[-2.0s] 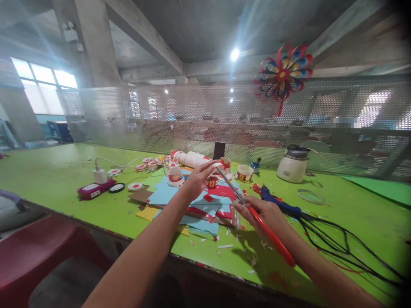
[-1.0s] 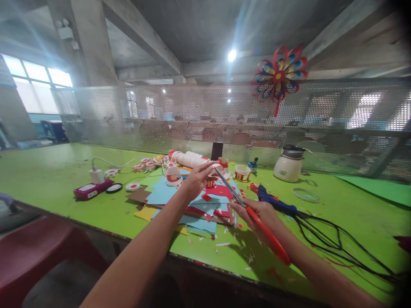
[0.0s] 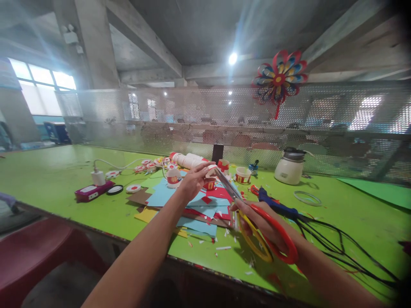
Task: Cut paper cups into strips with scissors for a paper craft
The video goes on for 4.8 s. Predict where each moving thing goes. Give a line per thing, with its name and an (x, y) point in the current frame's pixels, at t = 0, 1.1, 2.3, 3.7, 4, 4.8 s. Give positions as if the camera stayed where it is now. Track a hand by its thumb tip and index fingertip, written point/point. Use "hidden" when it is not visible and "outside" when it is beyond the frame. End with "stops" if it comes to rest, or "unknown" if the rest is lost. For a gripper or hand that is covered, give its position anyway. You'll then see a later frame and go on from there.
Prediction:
left hand: (210, 169)/(214, 163) (211, 171)/(216, 165) (212, 171)/(218, 171) (212, 170)/(217, 165) stops
right hand: (237, 201)/(243, 226) (244, 195)/(232, 212) (241, 193)/(235, 213) (239, 197)/(234, 216) (239, 199)/(245, 228) (240, 198)/(247, 226)

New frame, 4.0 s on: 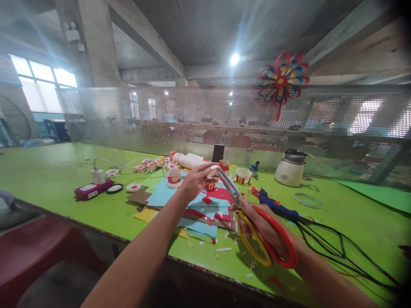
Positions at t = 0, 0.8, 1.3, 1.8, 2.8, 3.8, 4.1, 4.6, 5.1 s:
right hand: (240, 200)/(246, 229) (242, 200)/(248, 228) (243, 198)/(243, 224) (242, 198)/(247, 228) (238, 204)/(242, 225) (233, 209)/(232, 209) stops

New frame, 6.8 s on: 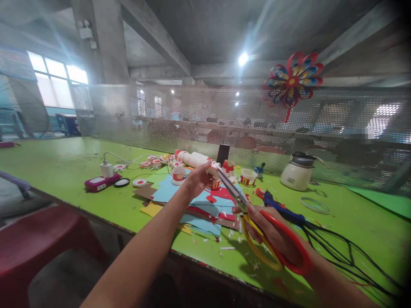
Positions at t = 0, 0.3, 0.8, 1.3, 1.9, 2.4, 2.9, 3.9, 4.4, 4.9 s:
red and yellow scissors: (252, 214) (252, 213) (252, 213) (252, 212) (254, 213) (252, 210) (254, 221) stops
right hand: (247, 205)/(256, 237) (247, 205)/(243, 229) (245, 206)/(257, 238) (246, 207)/(259, 237) (239, 213)/(253, 229) (248, 219)/(250, 233) (261, 206)/(238, 228) (264, 198)/(240, 227) (263, 197)/(239, 227) (260, 200)/(237, 226)

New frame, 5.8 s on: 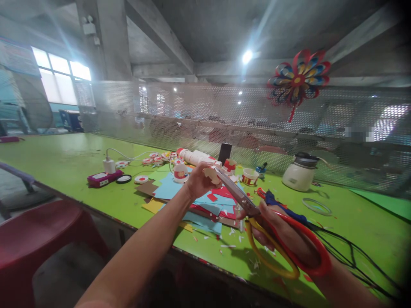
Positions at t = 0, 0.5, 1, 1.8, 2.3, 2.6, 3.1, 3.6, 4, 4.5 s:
right hand: (257, 203)/(244, 223) (254, 205)/(258, 238) (256, 206)/(244, 226) (255, 206)/(249, 229) (254, 206)/(242, 222) (253, 207)/(257, 236) (255, 205)/(256, 235) (255, 203)/(242, 220) (253, 203)/(243, 222) (252, 205)/(248, 226)

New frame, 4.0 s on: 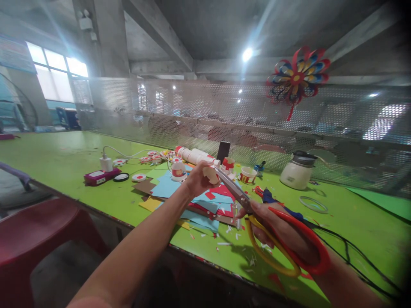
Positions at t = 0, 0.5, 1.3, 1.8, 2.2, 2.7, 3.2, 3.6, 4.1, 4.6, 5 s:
red and yellow scissors: (256, 213) (256, 213) (258, 203) (261, 202) (273, 194) (271, 193) (271, 193) (272, 194) (266, 197) stops
small white paper cup base: (211, 174) (212, 174) (212, 170) (218, 168) (239, 186) (244, 191) (245, 195) (245, 196) (240, 196) stops
left hand: (211, 164)/(214, 170) (212, 164)/(215, 169) (211, 160)/(216, 165) (215, 163)/(224, 163) (243, 195)/(248, 181) (247, 203)/(256, 184) (250, 207)/(258, 192) (251, 206)/(252, 194) (247, 205)/(250, 199) (242, 204)/(247, 193) (244, 204)/(248, 193)
right hand: (249, 202)/(240, 220) (249, 204)/(245, 224) (248, 202)/(252, 216) (250, 200)/(246, 193) (257, 194)/(253, 185) (254, 196)/(250, 184) (254, 198)/(252, 187) (256, 199)/(256, 188) (252, 204)/(253, 188) (254, 200)/(253, 189) (253, 200)/(253, 191)

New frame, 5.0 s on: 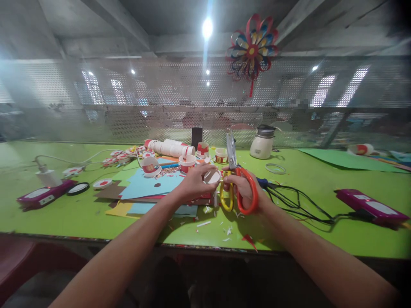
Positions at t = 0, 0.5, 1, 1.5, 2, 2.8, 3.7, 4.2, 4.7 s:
red and yellow scissors: (234, 172) (233, 172) (233, 171) (232, 175) (233, 171) (225, 185) stops
small white paper cup base: (213, 177) (211, 175) (213, 177) (214, 176) (206, 162) (184, 146) stops
left hand: (217, 184)/(220, 173) (217, 181)/(217, 171) (219, 184)/(221, 172) (219, 183)/(222, 174) (208, 165)/(212, 158) (179, 145)/(188, 140) (179, 146)/(189, 144) (181, 147)/(189, 144) (182, 147)/(188, 144)
right hand: (223, 179)/(223, 170) (221, 178)/(222, 164) (223, 180)/(221, 166) (225, 182)/(223, 168) (222, 176)/(220, 167) (211, 187)/(212, 185) (212, 188)/(210, 187) (211, 188)/(213, 194) (210, 186)/(220, 197)

